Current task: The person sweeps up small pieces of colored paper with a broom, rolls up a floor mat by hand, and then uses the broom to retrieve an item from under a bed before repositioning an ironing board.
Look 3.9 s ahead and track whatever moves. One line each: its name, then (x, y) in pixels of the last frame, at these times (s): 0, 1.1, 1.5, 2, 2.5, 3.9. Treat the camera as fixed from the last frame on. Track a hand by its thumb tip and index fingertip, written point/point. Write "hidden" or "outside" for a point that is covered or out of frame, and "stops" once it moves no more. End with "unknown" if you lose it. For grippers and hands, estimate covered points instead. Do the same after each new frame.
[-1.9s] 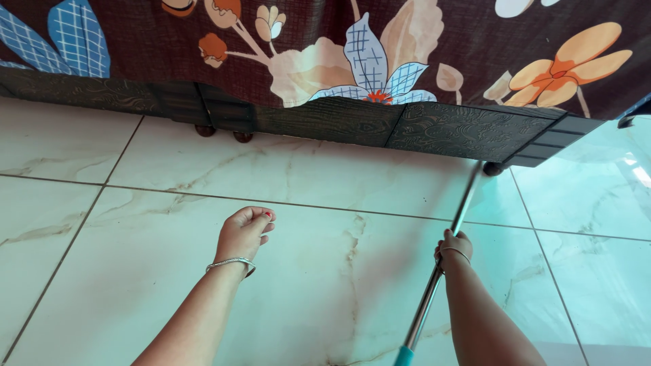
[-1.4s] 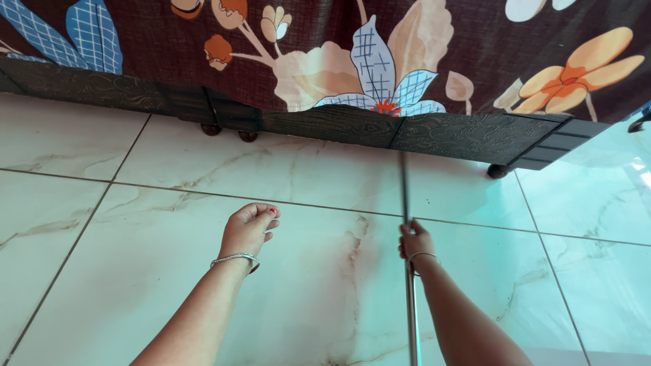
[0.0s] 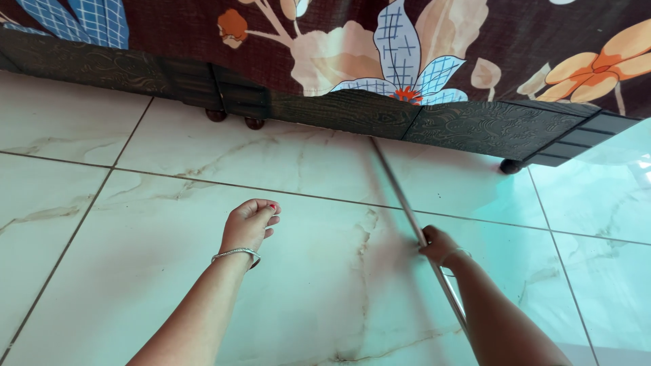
teal broom with steel handle: (419, 236) (395, 211) (384, 203) (380, 214) (375, 223) (249, 220)
left hand: (271, 209)/(278, 210) (274, 214)/(280, 215) (273, 214)/(280, 215) (268, 216)/(275, 218) (266, 213)/(271, 212) (269, 241)/(272, 243)
right hand: (418, 248)/(420, 234) (458, 272)/(450, 262) (442, 261)/(433, 246) (431, 265)/(424, 254) (423, 264)/(411, 252) (296, 247)/(303, 240)

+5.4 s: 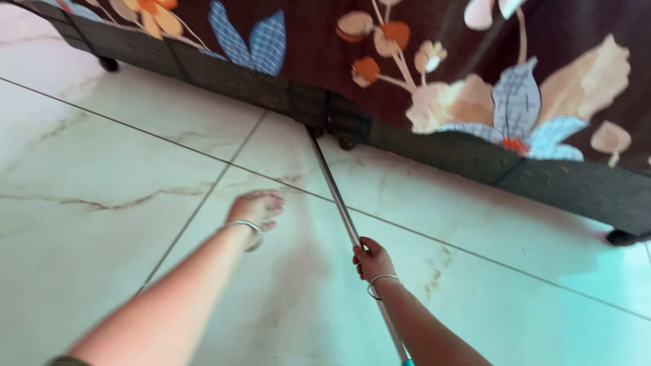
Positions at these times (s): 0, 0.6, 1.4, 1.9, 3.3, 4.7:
teal broom with steel handle: (349, 226) (320, 195) (304, 181) (295, 200) (270, 177) (311, 217)
left hand: (274, 200)/(278, 194) (166, 197)/(173, 196) (166, 190)/(174, 189) (170, 192)/(179, 191) (190, 195)/(199, 195) (201, 192)/(208, 192)
right hand: (354, 245)/(354, 239) (319, 211)/(323, 197) (323, 216)/(323, 202) (307, 230)/(309, 211) (318, 238)/(318, 220) (386, 269)/(394, 264)

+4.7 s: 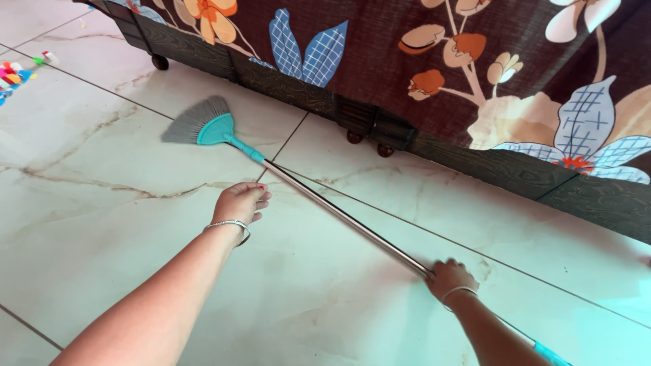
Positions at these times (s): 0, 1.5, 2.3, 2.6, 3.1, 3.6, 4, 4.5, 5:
teal broom with steel handle: (351, 221) (467, 253) (524, 286) (518, 288) (547, 343) outside hidden hidden hidden
left hand: (260, 189)/(266, 189) (417, 211)/(420, 212) (438, 241)/(442, 242) (430, 244)/(433, 245) (446, 241)/(448, 243) outside unknown
right hand: (426, 277)/(433, 273) (596, 335)/(600, 332) outside outside outside unknown

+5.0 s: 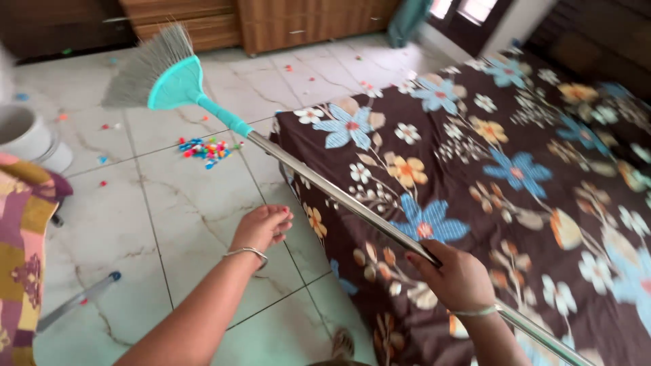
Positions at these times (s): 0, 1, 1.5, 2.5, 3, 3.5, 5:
teal broom with steel handle: (351, 203) (150, 70) (43, 41) outside outside outside outside
left hand: (284, 206)/(287, 207) (98, 96)/(104, 100) outside/(3, 97) outside outside outside outside
right hand: (409, 253)/(419, 246) (239, 93)/(243, 85) (155, 50)/(154, 46) outside outside outside outside

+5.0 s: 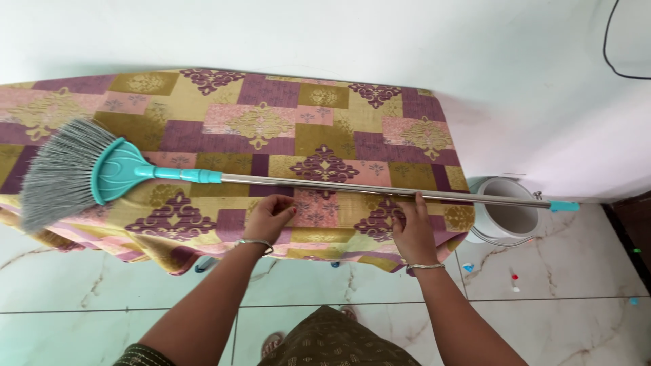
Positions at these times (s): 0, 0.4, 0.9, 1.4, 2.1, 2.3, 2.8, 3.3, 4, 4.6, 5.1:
ironing board with patchwork cover: (239, 153) (239, 153) (239, 153) (239, 153) (239, 153) (239, 153) (239, 153) (239, 153) (220, 157) (231, 169) (227, 228)
left hand: (294, 211)/(291, 203) (255, 207)/(258, 203) (123, 244)/(132, 236) outside outside outside outside outside outside/(15, 102) outside/(0, 143) outside
right hand: (396, 217)/(401, 201) (338, 207)/(337, 195) (230, 188)/(231, 186) outside/(6, 225) outside outside outside outside outside outside/(5, 225) outside

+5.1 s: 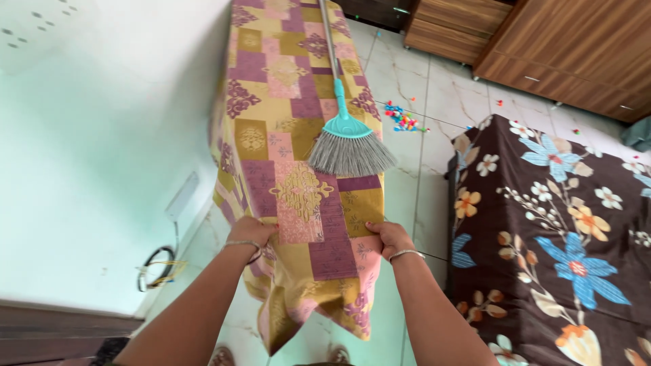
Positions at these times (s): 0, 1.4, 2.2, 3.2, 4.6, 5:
ironing board with patchwork cover: (295, 122) (309, 130) (331, 154) (379, 201) (385, 202) (385, 202)
left hand: (278, 228)/(267, 237) (335, 248)/(318, 223) (388, 284)/(368, 259) outside/(381, 333) outside (89, 274)/(97, 270)
right hand: (369, 222)/(369, 226) (403, 230)/(406, 235) (451, 254)/(448, 257) (480, 365)/(478, 357) (217, 352)/(219, 340) (271, 252)/(269, 246)

